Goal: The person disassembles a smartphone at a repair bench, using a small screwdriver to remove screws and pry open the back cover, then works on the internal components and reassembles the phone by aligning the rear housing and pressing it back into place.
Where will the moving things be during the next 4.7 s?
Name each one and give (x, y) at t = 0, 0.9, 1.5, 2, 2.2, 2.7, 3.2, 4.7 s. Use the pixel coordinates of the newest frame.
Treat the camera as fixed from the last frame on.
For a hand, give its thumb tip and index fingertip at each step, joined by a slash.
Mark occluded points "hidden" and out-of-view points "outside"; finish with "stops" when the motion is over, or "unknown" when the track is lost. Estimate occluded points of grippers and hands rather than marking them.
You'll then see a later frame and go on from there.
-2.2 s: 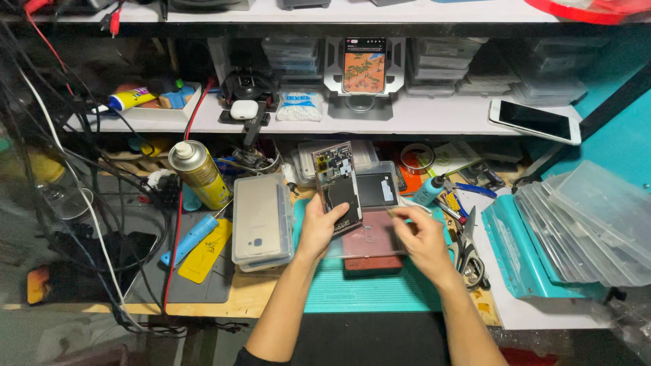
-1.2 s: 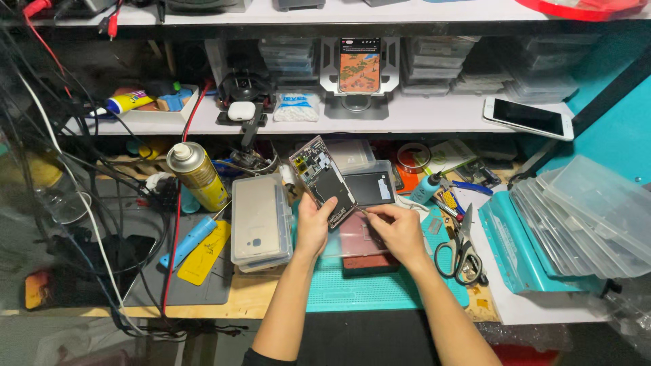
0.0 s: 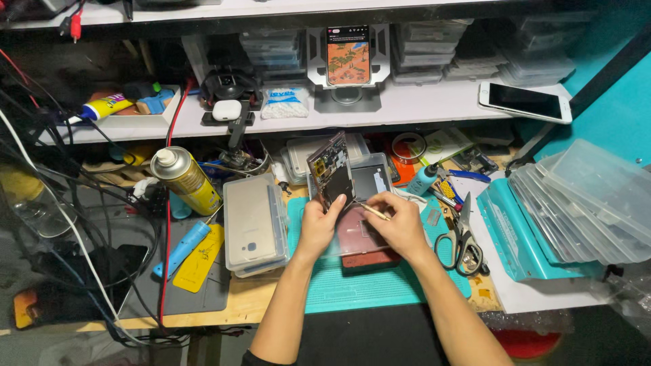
opened smartphone with exposed internals: (332, 173) (331, 178) (336, 177) (330, 176) (328, 175) (328, 174) (324, 172) (284, 187)
small brass-colored screwdriver: (373, 211) (366, 209) (367, 206) (369, 211) (364, 206) (368, 208) (364, 204) (376, 186)
left hand: (343, 197)/(348, 196) (345, 201)/(349, 188) (346, 202)/(350, 186) (343, 200)/(348, 184) (344, 199)/(347, 183) (344, 198)/(347, 183) (342, 197)/(344, 181) (314, 196)/(308, 179)
right hand: (368, 213)/(370, 206) (366, 209)/(364, 210) (364, 211)/(365, 208) (362, 213)/(365, 204) (363, 206)/(364, 213) (363, 208)/(363, 203) (364, 208)/(362, 206) (369, 197)/(366, 198)

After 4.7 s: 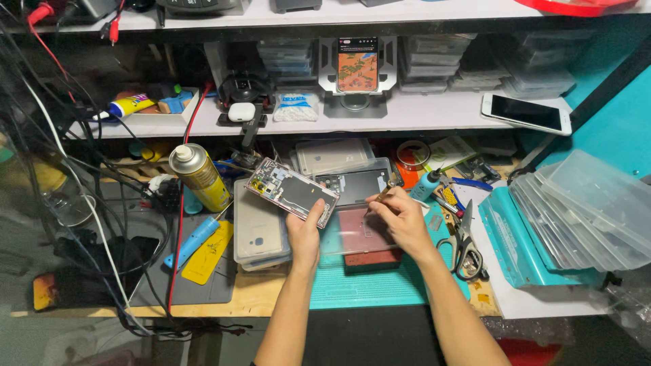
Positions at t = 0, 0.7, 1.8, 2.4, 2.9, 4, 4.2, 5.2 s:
opened smartphone with exposed internals: (293, 192) (294, 196) (234, 189) (272, 186) (312, 211) (351, 215) (345, 226) (347, 223)
small brass-colored screwdriver: (382, 194) (411, 186) hidden hidden hidden (416, 188) (388, 187) (217, 299)
reddish-brown rectangular block: (369, 238) (369, 238) (372, 218) (447, 211) (450, 210) (394, 216) (370, 215) (194, 285)
open clear plastic case containing a phone back cover: (356, 206) (359, 207) (320, 191) (351, 200) (375, 239) (354, 247) stops
left hand: (321, 202)/(316, 185) (322, 203)/(320, 193) (270, 194)/(264, 177) (306, 197)/(302, 182) (338, 221)/(337, 213) (356, 229)/(335, 199) (340, 208)/(333, 193) (195, 295)/(185, 267)
right hand: (375, 205)/(372, 206) (411, 189)/(405, 186) (347, 218)/(371, 200) (451, 201)/(476, 206) (451, 201)/(480, 204) (389, 217)/(421, 207) (363, 221)/(395, 203) (236, 344)/(227, 291)

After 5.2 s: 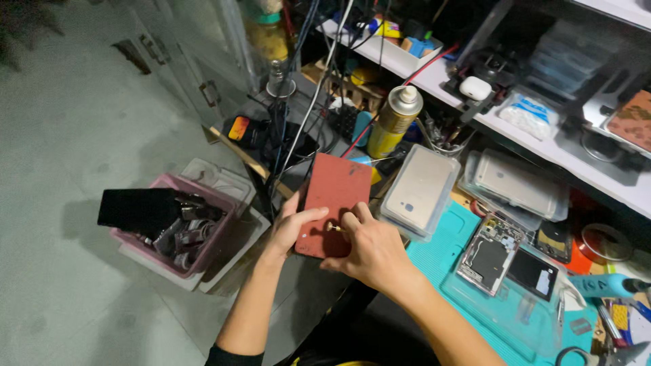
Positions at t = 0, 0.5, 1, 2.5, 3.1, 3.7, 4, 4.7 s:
opened smartphone with exposed internals: (490, 253) (490, 253) (490, 253) (462, 238) (464, 237) (498, 242) (498, 258) (478, 267)
small brass-colored screwdriver: (336, 227) (326, 226) hidden (508, 296) (520, 281) (528, 265) (525, 266) (538, 281)
reddish-brown rectangular block: (335, 205) (335, 199) (334, 185) (333, 190) stops
open clear plastic case containing a phone back cover: (512, 293) (512, 293) (512, 293) (512, 293) (511, 282) (517, 269) (494, 261) (481, 262)
left hand: (320, 210)/(323, 184) (327, 194)/(334, 181) (323, 178)/(318, 168) (451, 263)/(449, 203) (451, 264)/(440, 202) (487, 272)/(479, 205) (487, 261)/(478, 217) (471, 259)/(486, 240)
right hand: (327, 270)/(346, 227) (328, 245)/(340, 225) (320, 229)/(331, 218) (494, 288)/(504, 299) (512, 277)/(517, 290) (513, 256)/(506, 269) (504, 263)/(500, 270) (533, 265)/(528, 264)

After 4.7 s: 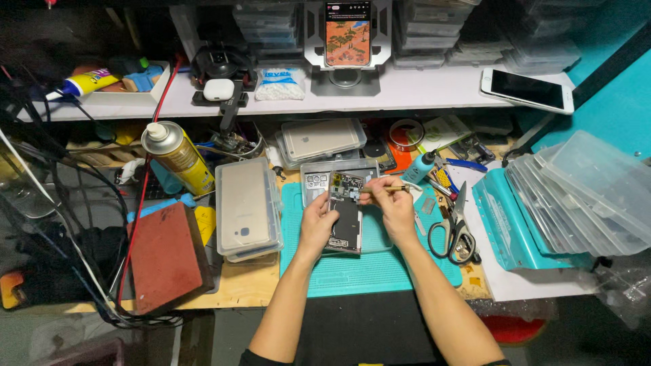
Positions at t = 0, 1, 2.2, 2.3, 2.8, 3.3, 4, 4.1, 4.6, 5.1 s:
small brass-colored screwdriver: (387, 189) (379, 196) (371, 183) (369, 184) (372, 183) (370, 184) (360, 189) (360, 189) (367, 191) (373, 193)
left hand: (340, 209)/(340, 185) (348, 215)/(340, 192) (349, 212)/(343, 190) (348, 212)/(342, 190) (344, 210)/(336, 189) (340, 205)/(320, 178) (351, 227)/(320, 183) (353, 229)/(324, 180) (341, 213)/(310, 184) (326, 186)/(305, 163)
right hand: (376, 181)/(373, 182) (371, 203)/(389, 174) (363, 188)/(370, 163) (363, 193)/(364, 168) (365, 188)/(371, 163) (365, 188)/(379, 162) (348, 197)/(358, 169) (349, 197)/(356, 170) (355, 200)/(365, 170) (362, 201)/(372, 173)

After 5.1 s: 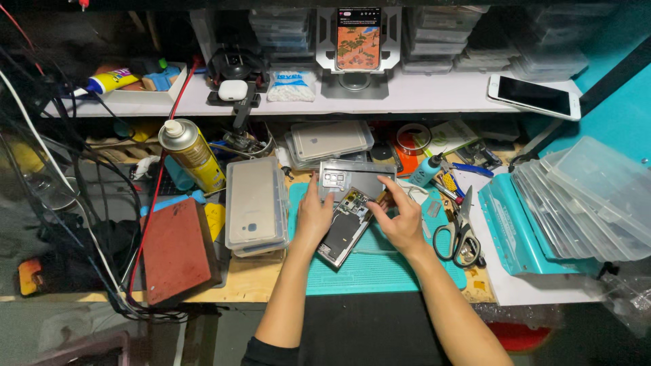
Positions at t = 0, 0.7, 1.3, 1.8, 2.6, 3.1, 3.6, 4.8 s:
opened smartphone with exposed internals: (345, 227) (341, 210) stops
small brass-colored screwdriver: (380, 197) (365, 200) (365, 197) (361, 202) (363, 204) (360, 202) (360, 200) (371, 197)
left hand: (334, 190)/(313, 167) (344, 229)/(338, 187) (356, 231)/(347, 195) (359, 227)/(354, 216) (336, 211)/(341, 200) stops
right hand: (369, 205)/(379, 178) (357, 209)/(362, 183) (361, 207)/(358, 179) (360, 211)/(355, 182) (357, 215)/(357, 183) (357, 213)/(355, 184) (356, 213)/(359, 181) (365, 209)/(369, 174)

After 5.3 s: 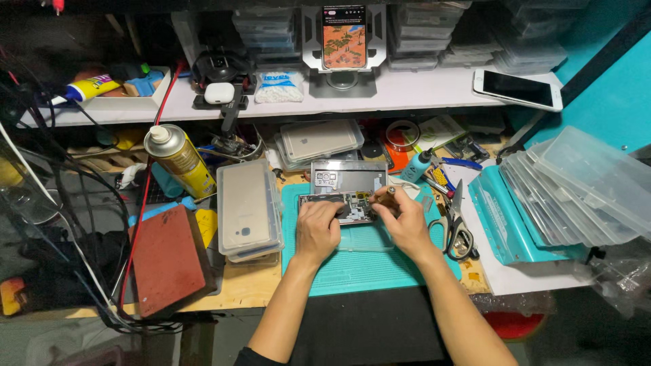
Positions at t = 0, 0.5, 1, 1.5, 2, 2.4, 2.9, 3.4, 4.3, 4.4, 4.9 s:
opened smartphone with exposed internals: (339, 208) (337, 209) (337, 210) (338, 210) (341, 206) (344, 209) (352, 213) (346, 215) (331, 221) (332, 224) (348, 230)
small brass-colored screwdriver: (382, 196) (375, 201) (371, 201) (364, 203) (367, 196) (382, 192) (395, 195) (379, 198) (362, 191) (363, 188) (366, 182)
left hand: (332, 217)/(341, 207) (333, 217)/(340, 209) (333, 217)/(340, 209) (335, 216)/(341, 206) (342, 226)/(339, 192) (349, 228)/(344, 187) (359, 233)/(352, 195) (352, 235)/(343, 194) (350, 233)/(319, 196) (354, 230)/(321, 194) (354, 223)/(338, 185)
right hand: (377, 206)/(378, 195) (371, 211)/(376, 180) (366, 211)/(369, 180) (356, 214)/(360, 189) (365, 207)/(365, 178) (372, 201)/(381, 172) (385, 205)/(394, 176) (376, 208)/(376, 180) (358, 201)/(359, 171) (355, 202)/(361, 169) (358, 193)/(362, 163)

